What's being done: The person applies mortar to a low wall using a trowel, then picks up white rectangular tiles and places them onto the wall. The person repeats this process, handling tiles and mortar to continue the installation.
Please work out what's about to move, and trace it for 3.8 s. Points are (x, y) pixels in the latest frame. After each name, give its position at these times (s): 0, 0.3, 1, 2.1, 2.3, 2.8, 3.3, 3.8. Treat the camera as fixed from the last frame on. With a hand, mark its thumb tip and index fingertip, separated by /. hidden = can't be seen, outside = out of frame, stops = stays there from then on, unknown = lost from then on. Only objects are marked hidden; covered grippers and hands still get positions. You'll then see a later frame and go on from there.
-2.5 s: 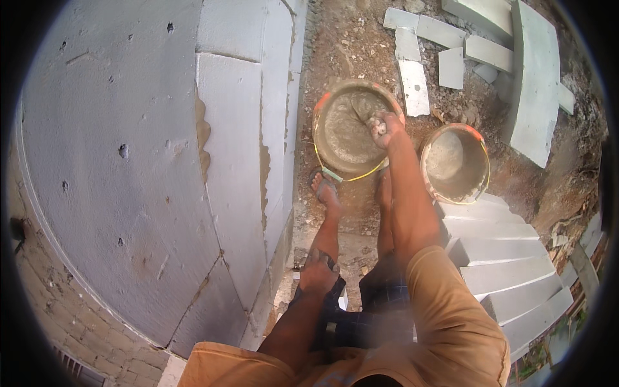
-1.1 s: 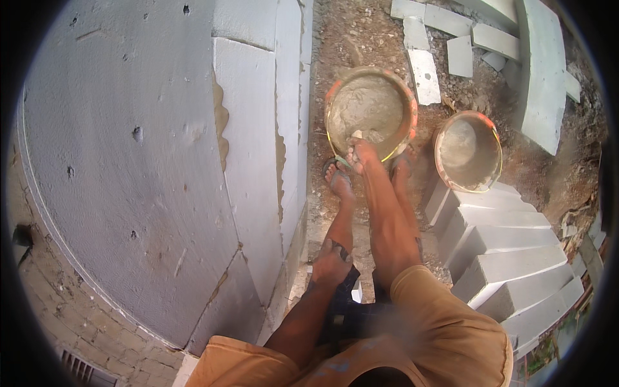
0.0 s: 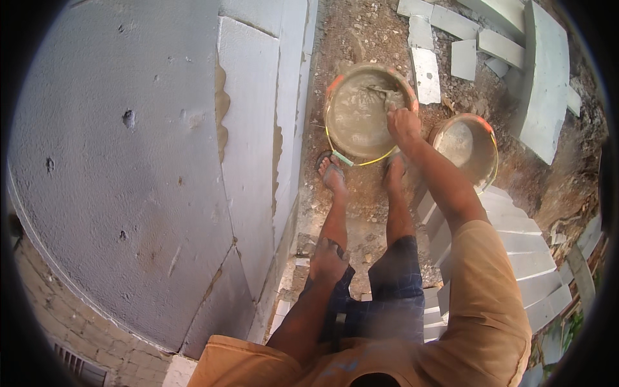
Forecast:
wooden-handled trowel: (389, 98) (378, 137) (384, 112) (376, 148) (378, 122) (374, 139) (396, 98) (379, 123)
right hand: (393, 116)/(393, 112) (376, 150)/(382, 146) (384, 116)/(378, 116) (381, 165)/(384, 155) (396, 139)/(401, 133) (375, 154)/(379, 152) (399, 121)/(409, 117) (390, 145)/(392, 144)

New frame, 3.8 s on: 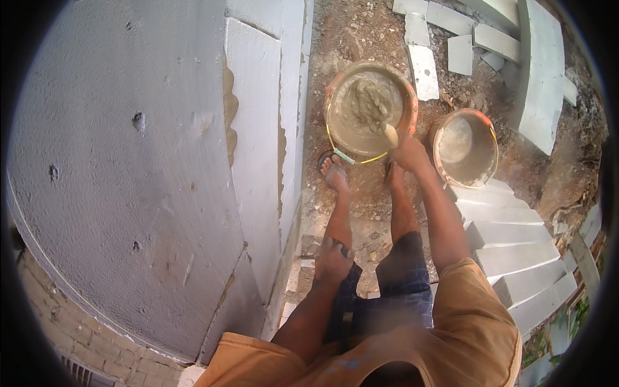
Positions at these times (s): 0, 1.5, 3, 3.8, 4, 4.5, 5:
wooden-handled trowel: (383, 121) (371, 131) (390, 115) (381, 130) (372, 130) (372, 137) (372, 139)
right hand: (394, 144)/(396, 142) (363, 143)/(361, 144) (391, 139)/(393, 136) (384, 149)/(387, 146) (377, 157)/(383, 153) (376, 163)/(383, 152) (372, 156)/(378, 149)

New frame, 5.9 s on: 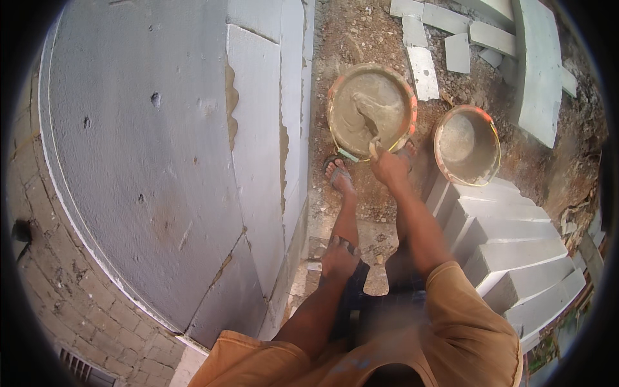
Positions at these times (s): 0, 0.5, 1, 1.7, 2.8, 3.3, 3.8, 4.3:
wooden-handled trowel: (373, 134) (375, 134) (368, 123) (372, 124) (375, 132) (376, 92) (385, 99) (366, 136)
right hand: (375, 158)/(381, 151) (376, 151)/(382, 148) (371, 153)/(375, 147) (373, 151)/(377, 148) (383, 154)/(386, 146) (400, 107)/(398, 102) (394, 117)/(396, 117) (359, 146)/(360, 149)

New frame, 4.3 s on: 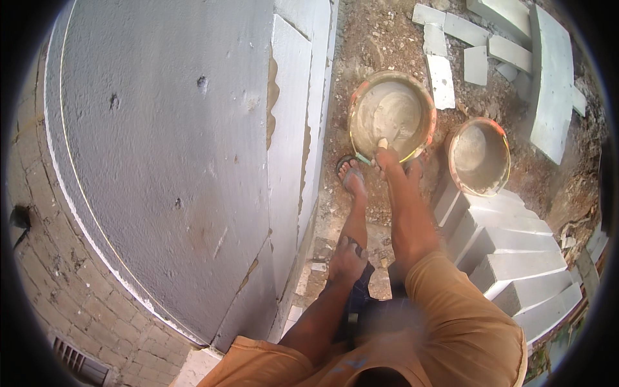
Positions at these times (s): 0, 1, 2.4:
wooden-handled trowel: (383, 140) (404, 125) (410, 115)
right hand: (376, 149)/(376, 153) (411, 147)/(412, 143) (420, 120)/(417, 121)

